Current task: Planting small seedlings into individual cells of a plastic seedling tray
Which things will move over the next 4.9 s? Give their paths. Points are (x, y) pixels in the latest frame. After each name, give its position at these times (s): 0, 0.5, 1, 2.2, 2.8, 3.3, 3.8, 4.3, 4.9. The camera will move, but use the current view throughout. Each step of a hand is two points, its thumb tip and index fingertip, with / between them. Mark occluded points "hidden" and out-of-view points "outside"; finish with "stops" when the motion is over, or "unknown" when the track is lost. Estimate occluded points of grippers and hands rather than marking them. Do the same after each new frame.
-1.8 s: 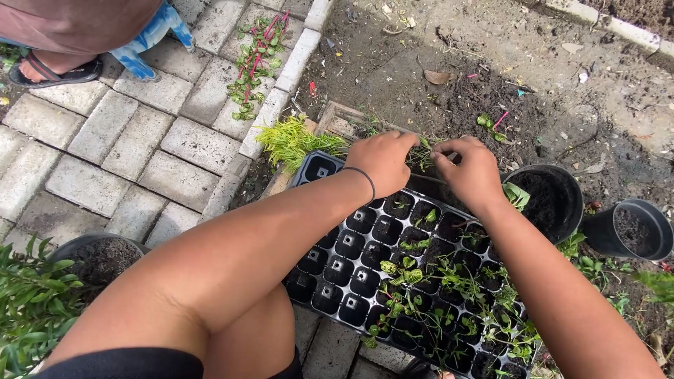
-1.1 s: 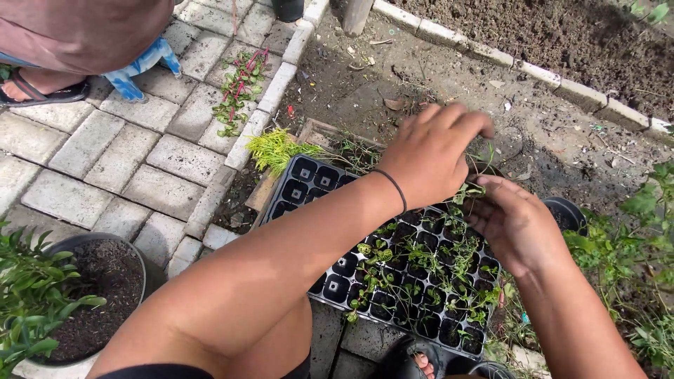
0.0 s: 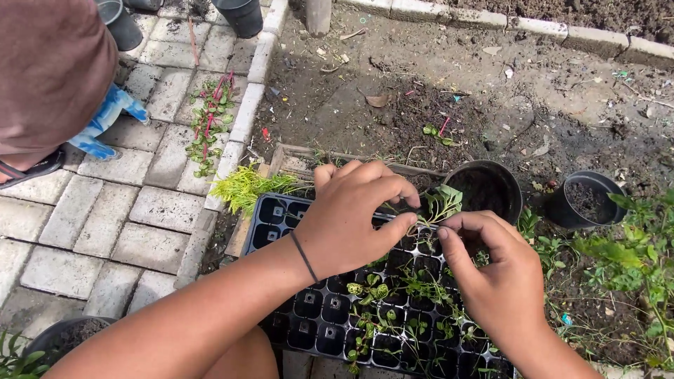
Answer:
thin stem with narrow leaves: (427, 221) (422, 231) (441, 234) (463, 220) (462, 213) (436, 198) (402, 206) (381, 219) (376, 226)
left hand: (415, 218)/(415, 210) (415, 245)/(418, 240) (390, 267)/(404, 250) (409, 284)/(411, 259) (410, 276)/(412, 255) (412, 260)/(412, 239) (411, 258)/(408, 227) (421, 249)/(419, 238) (425, 260)/(421, 253)
right hand: (442, 234)/(443, 230) (462, 233)/(461, 224) (500, 217)/(499, 207) (429, 256)/(424, 243) (430, 260)/(422, 240) (419, 265)/(420, 251) (426, 265)/(440, 234) (429, 259)/(443, 244) (437, 268)/(435, 258)

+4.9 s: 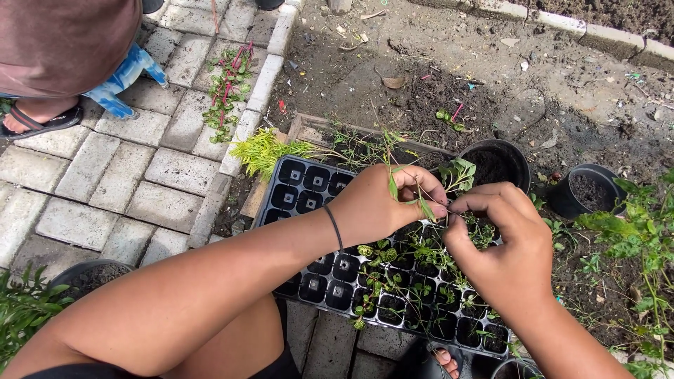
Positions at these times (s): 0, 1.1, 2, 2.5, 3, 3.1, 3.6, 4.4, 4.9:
thin stem with narrow leaves: (400, 179) (411, 193) (438, 173) (422, 166) (430, 197) (428, 195) (378, 152) (362, 149) (376, 145)
small narrow-leaf cutting: hidden hidden hidden hidden hidden hidden (459, 211) (450, 211) (446, 205)
left hand: (444, 213)/(441, 206) (448, 242)/(449, 239) (429, 217)/(442, 220) (414, 193)/(414, 193) (441, 223)/(436, 224) (433, 218)/(430, 222) (338, 170)/(360, 190) (316, 159)/(322, 167) (436, 207)/(441, 205)
right hand: (456, 219)/(455, 209) (541, 177)/(536, 179) (483, 197)/(479, 185) (480, 201)/(476, 186) (459, 214)/(457, 197) (460, 215)/(458, 201) (467, 217)/(470, 209) (457, 219)/(458, 212) (453, 210)/(458, 207)

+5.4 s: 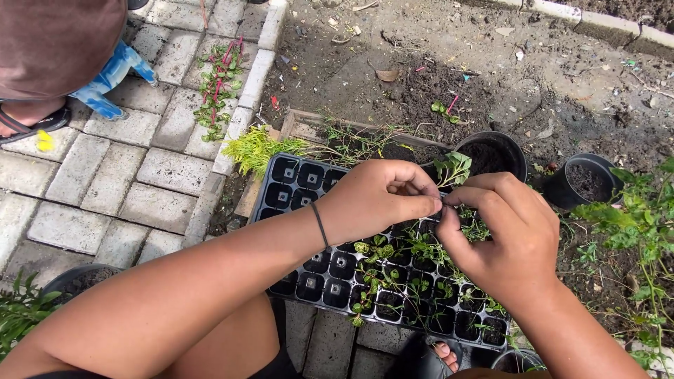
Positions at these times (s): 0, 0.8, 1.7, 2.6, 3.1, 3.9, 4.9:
small narrow-leaf cutting: (443, 200) (457, 206) (441, 205) (484, 171) (487, 217) (483, 173) (417, 169)
left hand: (438, 209)/(438, 203) (452, 212)/(458, 208) (429, 212)/(434, 208) (437, 173)/(442, 170) (433, 172)/(439, 171) (442, 196)/(442, 193) (415, 174)/(410, 168)
right hand: (449, 202)/(452, 199) (466, 205)/(465, 205) (455, 207)/(456, 206) (501, 166)/(497, 168) (458, 222)/(471, 170) (452, 193)/(457, 194) (417, 178)/(426, 166)

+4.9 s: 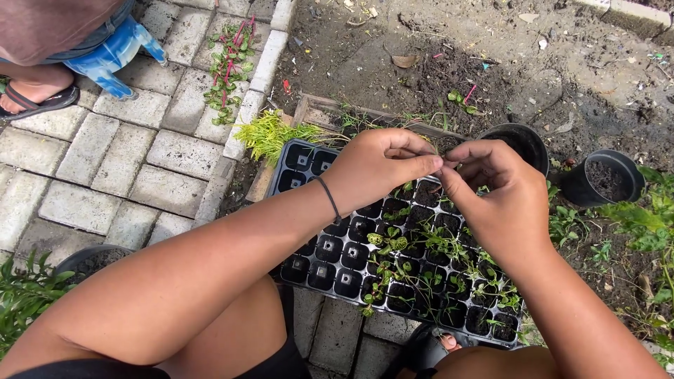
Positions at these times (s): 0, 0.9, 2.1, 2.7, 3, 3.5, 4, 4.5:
small narrow-leaf cutting: (443, 160) (437, 150) (417, 144) (415, 148) (412, 146) (411, 147) (411, 156) (393, 178)
left hand: (442, 165)/(435, 158) (421, 166)/(419, 162) (400, 165)/(403, 161) (400, 170)/(401, 167) (394, 169)/(394, 164) (394, 169)/(395, 164) (389, 173)/(391, 168) (383, 182)/(386, 178)
right hand: (443, 170)/(453, 157) (527, 130)/(523, 120) (470, 179)/(483, 186) (472, 186)/(471, 175) (479, 170)/(488, 164) (483, 178)/(485, 172) (471, 179)/(485, 184) (468, 175)/(483, 180)

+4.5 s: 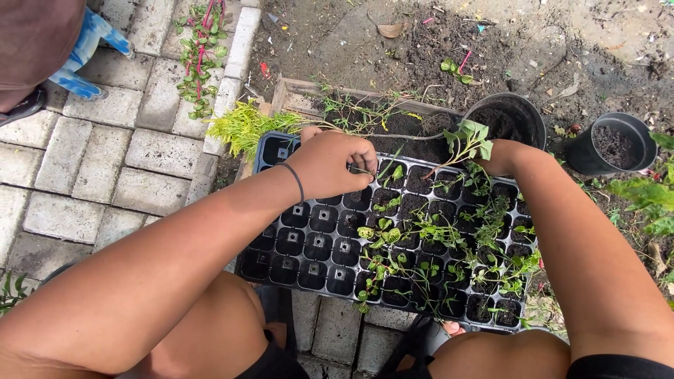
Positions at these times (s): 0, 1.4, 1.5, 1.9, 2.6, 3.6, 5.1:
handful of dark soil: hidden hidden hidden (501, 140) (515, 131) (372, 205) (363, 205)
left hand: (369, 177)/(373, 171) (362, 177)/(368, 170) (362, 176)/(366, 170) (363, 179)/(366, 174) (364, 172)/(367, 181) (365, 183)/(363, 184) (372, 188)/(349, 194)
right hand: (466, 154)/(482, 157) (474, 160)/(491, 173) (477, 158)/(493, 171) (495, 118)/(492, 125) (519, 113)/(505, 110) (361, 197)/(364, 188) (385, 223)/(365, 200)

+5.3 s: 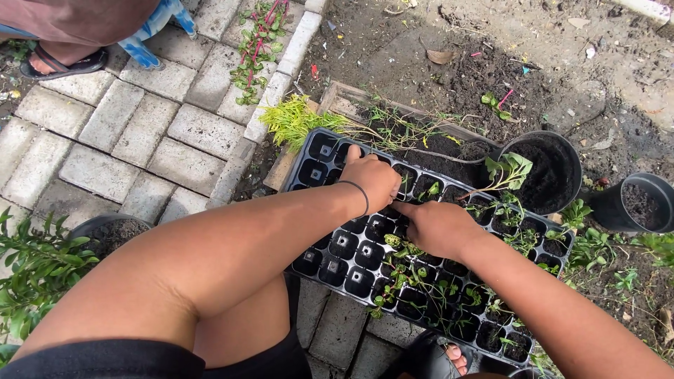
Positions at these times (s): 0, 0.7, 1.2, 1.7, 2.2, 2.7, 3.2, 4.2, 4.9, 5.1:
left hand: (397, 200)/(376, 201) (392, 203)/(378, 203) (416, 194)/(388, 192) (381, 197)/(370, 202) (381, 206)/(366, 211) (381, 206)/(362, 208) (388, 208)/(365, 209) (383, 205)/(363, 210) (377, 208)/(361, 214) (376, 210)/(359, 214)
right hand: (413, 228)/(396, 206) (414, 242)/(398, 216) (405, 241)/(390, 215) (410, 241)/(396, 213) (408, 242)/(394, 211) (407, 240)/(390, 212) (408, 237)/(394, 209) (407, 239)/(389, 212) (404, 241)/(390, 213) (404, 243)/(390, 214)

